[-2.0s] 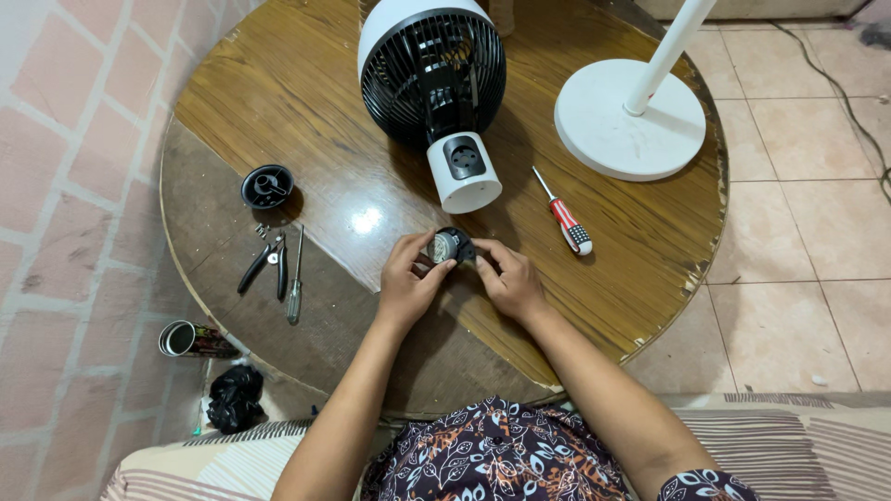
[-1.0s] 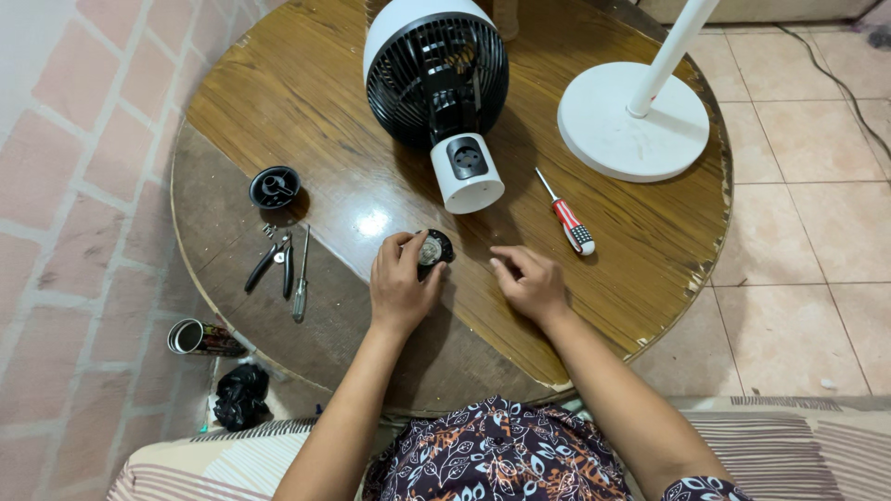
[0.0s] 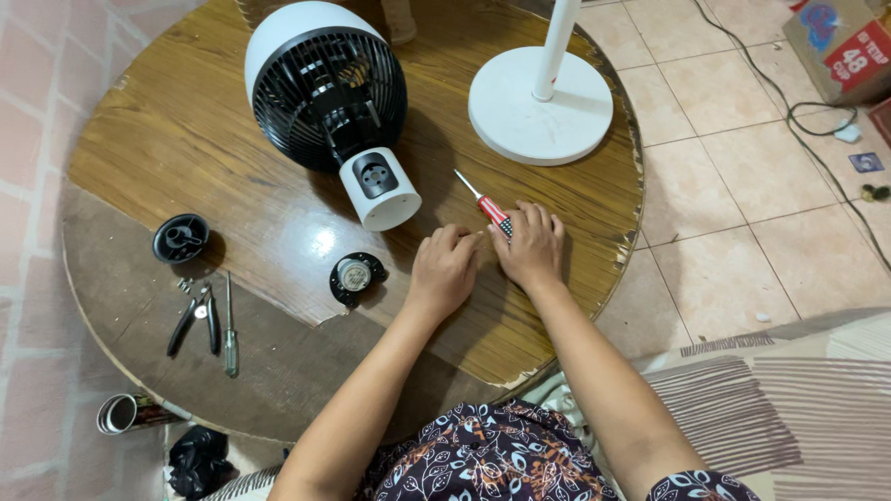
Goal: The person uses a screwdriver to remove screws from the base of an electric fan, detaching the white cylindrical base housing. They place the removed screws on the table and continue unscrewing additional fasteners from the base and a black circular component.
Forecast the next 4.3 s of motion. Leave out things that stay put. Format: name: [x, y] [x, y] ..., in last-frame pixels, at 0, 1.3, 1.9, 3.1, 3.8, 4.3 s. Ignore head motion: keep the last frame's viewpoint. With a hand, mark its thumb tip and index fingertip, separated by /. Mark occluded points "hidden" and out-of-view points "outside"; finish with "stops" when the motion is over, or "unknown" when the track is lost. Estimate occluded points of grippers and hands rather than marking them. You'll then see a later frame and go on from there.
black circular motor component: [356, 277] [285, 271] [283, 275] [287, 276] [308, 276] [303, 276]
screwdriver with red flag-pattern handle: [493, 212] [351, 286] [348, 287] [355, 285] [373, 292] [365, 295]
left hand: [476, 253]/[480, 235] [298, 270]/[262, 266] [296, 273]/[268, 268] [298, 276]/[273, 267] [317, 278]/[293, 261] [313, 278]/[288, 262]
right hand: [492, 228]/[508, 212] [369, 302]/[355, 271] [365, 301]/[354, 272] [372, 300]/[362, 270] [383, 297]/[370, 290] [381, 288]/[364, 282]

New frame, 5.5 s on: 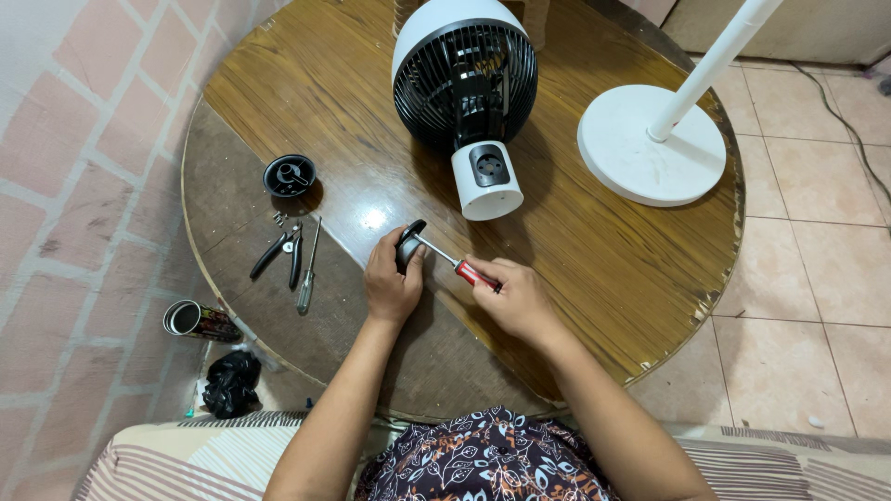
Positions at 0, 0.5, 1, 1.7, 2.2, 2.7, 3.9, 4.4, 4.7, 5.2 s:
right hand: [480, 286]/[471, 259] [491, 274]/[470, 275] [485, 286]/[478, 260] [492, 285]/[480, 259] [488, 278]/[476, 263] [492, 271]/[472, 268] [492, 271]/[471, 265] [484, 286]/[472, 260] [490, 277]/[469, 270] [491, 273]/[472, 268]

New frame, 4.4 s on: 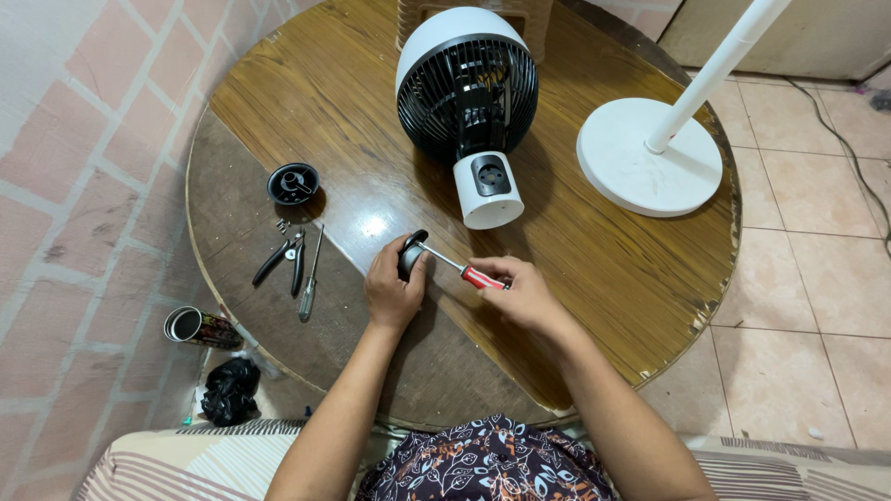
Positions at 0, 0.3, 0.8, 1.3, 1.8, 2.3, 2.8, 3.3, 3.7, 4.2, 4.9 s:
screwdriver with red flag-pattern handle: [476, 277] [475, 280] [477, 281] [476, 279] [477, 278] [476, 279] [477, 282] [478, 280] [479, 279] [478, 279] [497, 274]
right hand: [485, 291]/[473, 265] [490, 282]/[469, 275] [492, 279]/[473, 273] [480, 298]/[472, 268] [485, 290]/[473, 265] [490, 285]/[471, 275] [493, 278]/[471, 276] [480, 295]/[474, 269] [487, 290]/[476, 269] [485, 281]/[471, 276] [498, 290]/[495, 268]

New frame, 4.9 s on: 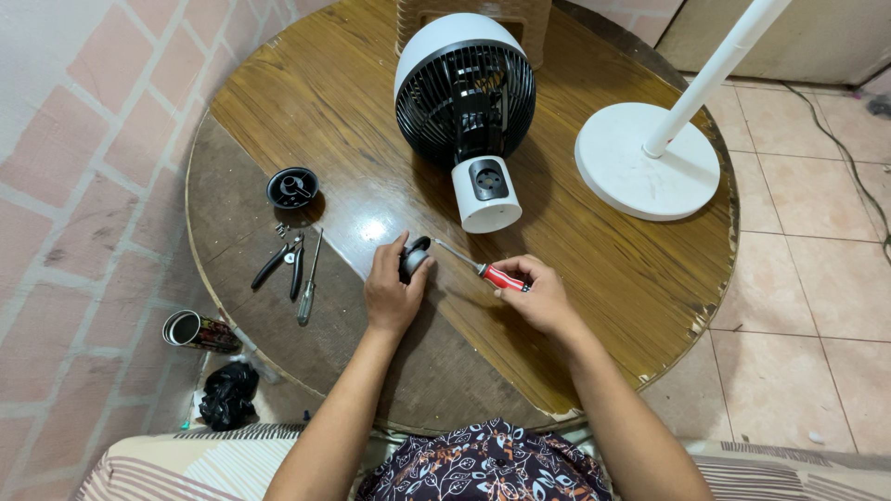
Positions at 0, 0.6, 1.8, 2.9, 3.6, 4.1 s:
black circular motor component: [415, 256] [428, 262] [434, 259] [442, 260] [425, 263] [425, 263]
screwdriver with red flag-pattern handle: [496, 276] [502, 274] [581, 256] [595, 237] stops
left hand: [432, 262]/[405, 234] [445, 271]/[423, 246] [439, 268]/[437, 265] [447, 272]/[443, 269] [338, 276]/[335, 270] [245, 288]/[244, 270]
right hand: [497, 292]/[494, 270] [503, 291]/[501, 270] [586, 267]/[591, 252] [591, 246]/[608, 235] [447, 268]/[447, 267] [314, 255]/[321, 257]

